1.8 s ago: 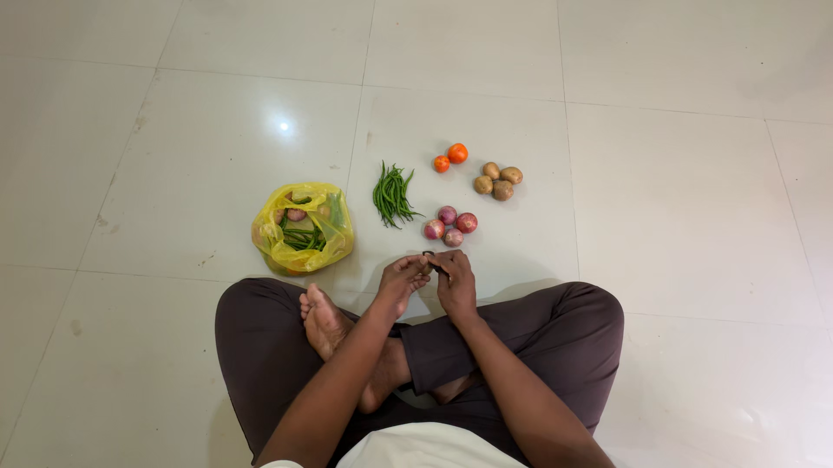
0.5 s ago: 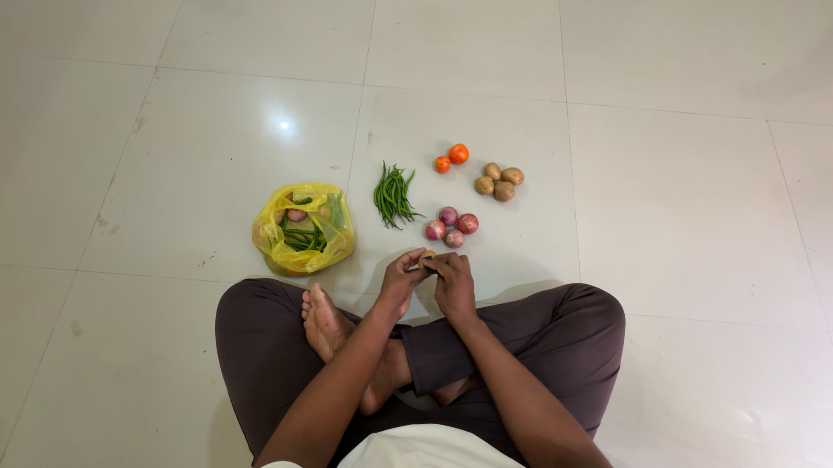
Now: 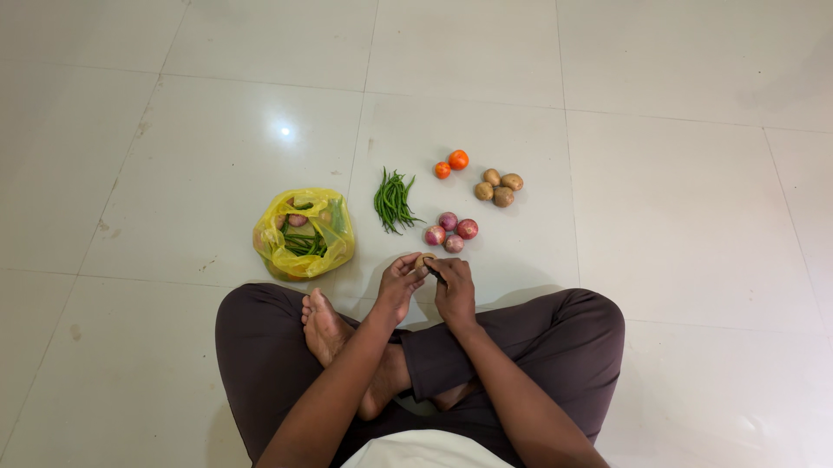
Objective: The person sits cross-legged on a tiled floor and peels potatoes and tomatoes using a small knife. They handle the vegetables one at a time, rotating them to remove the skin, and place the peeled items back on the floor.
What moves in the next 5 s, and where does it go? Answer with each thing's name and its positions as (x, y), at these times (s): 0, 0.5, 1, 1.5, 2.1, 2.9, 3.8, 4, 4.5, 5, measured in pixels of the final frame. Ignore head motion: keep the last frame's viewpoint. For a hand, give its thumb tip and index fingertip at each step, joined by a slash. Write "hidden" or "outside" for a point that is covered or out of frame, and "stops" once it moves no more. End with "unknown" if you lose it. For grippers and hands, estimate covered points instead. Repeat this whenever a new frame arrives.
brown potato: (423, 263) (421, 259) (418, 258) (433, 267) (431, 270) (429, 274) (424, 262) (406, 249) (430, 262) (428, 267)
small black-handled knife: (436, 273) (437, 273) (437, 272) (448, 267) (447, 269) (437, 269) (452, 261) (455, 252) (440, 267) (437, 264)
left hand: (425, 269)/(420, 255) (425, 268)/(415, 251) (425, 268)/(411, 252) (438, 280)/(428, 257) (428, 265)/(431, 262) (424, 261)/(426, 268) (421, 261)/(421, 253) (397, 245)/(402, 244) (429, 264)/(432, 248) (432, 271)/(430, 254)
right hand: (441, 276)/(429, 261) (437, 276)/(431, 257) (437, 274)/(429, 258) (451, 268)/(441, 253) (448, 272)/(438, 254) (444, 275)/(430, 259) (457, 266)/(446, 249) (456, 260)/(446, 246) (448, 272)/(434, 256) (447, 270)/(432, 255)

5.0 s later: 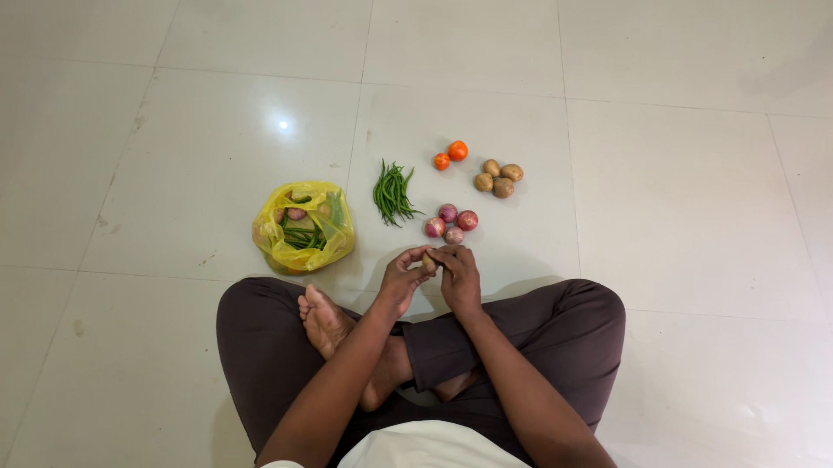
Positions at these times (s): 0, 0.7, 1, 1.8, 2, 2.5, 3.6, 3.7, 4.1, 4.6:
left hand: (432, 266)/(430, 249) (426, 260)/(428, 258) (430, 264)/(430, 252) (439, 275)/(435, 246) (436, 273)/(430, 243) (438, 283)/(434, 244) (432, 262)/(427, 233) (431, 260)/(428, 235) (439, 274)/(434, 241) (436, 275)/(432, 238)

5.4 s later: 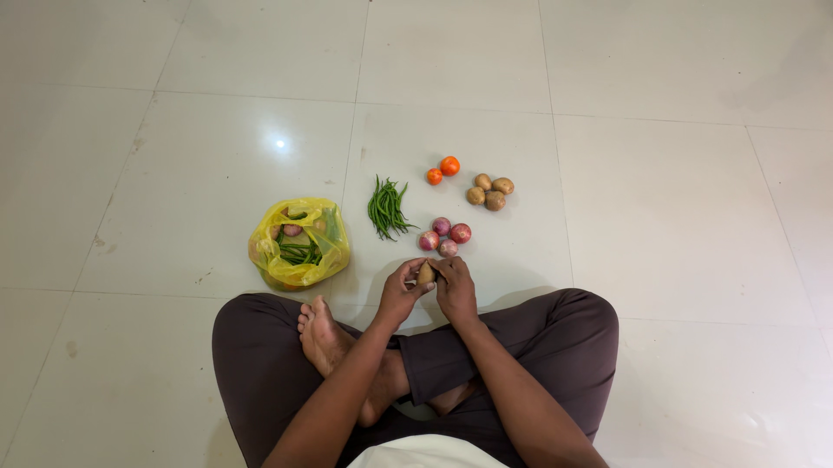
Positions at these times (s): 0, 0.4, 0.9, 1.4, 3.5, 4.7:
left hand: (432, 286)/(426, 260) (428, 285)/(423, 257) (429, 284)/(425, 258) (408, 263)/(404, 254) (424, 275)/(427, 262) (421, 277)/(419, 257)

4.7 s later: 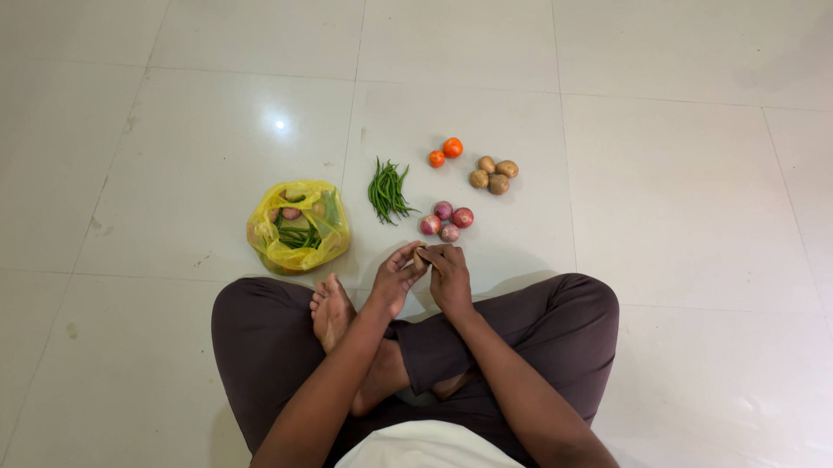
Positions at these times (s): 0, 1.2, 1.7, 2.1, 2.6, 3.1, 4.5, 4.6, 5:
left hand: (420, 264)/(417, 243) (430, 278)/(414, 243) (417, 264)/(410, 241) (425, 275)/(410, 244) (415, 259)/(412, 244) (420, 260)/(423, 249) (427, 275)/(420, 249) (421, 271)/(414, 245) (429, 280)/(423, 249)

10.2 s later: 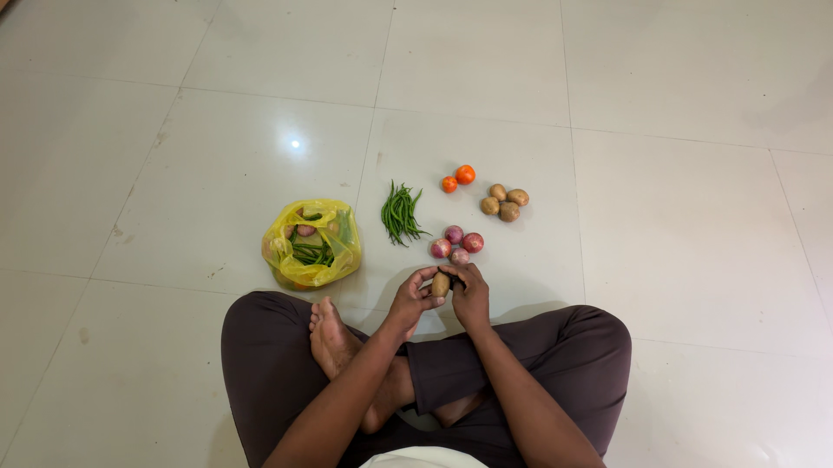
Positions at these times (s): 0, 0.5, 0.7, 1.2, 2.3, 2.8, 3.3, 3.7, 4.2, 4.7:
small black-handled knife: (453, 279) (445, 285) (453, 278) (443, 280) (454, 281) (442, 282) (442, 282) (449, 277) (433, 274) (448, 280)
left hand: (443, 301)/(439, 269) (439, 296)/(433, 266) (439, 295)/(432, 266) (430, 281)/(427, 264) (444, 291)/(448, 286) (427, 273)/(433, 275) (427, 278)/(425, 267) (438, 285)/(437, 270) (424, 273)/(423, 279) (438, 288)/(435, 275)

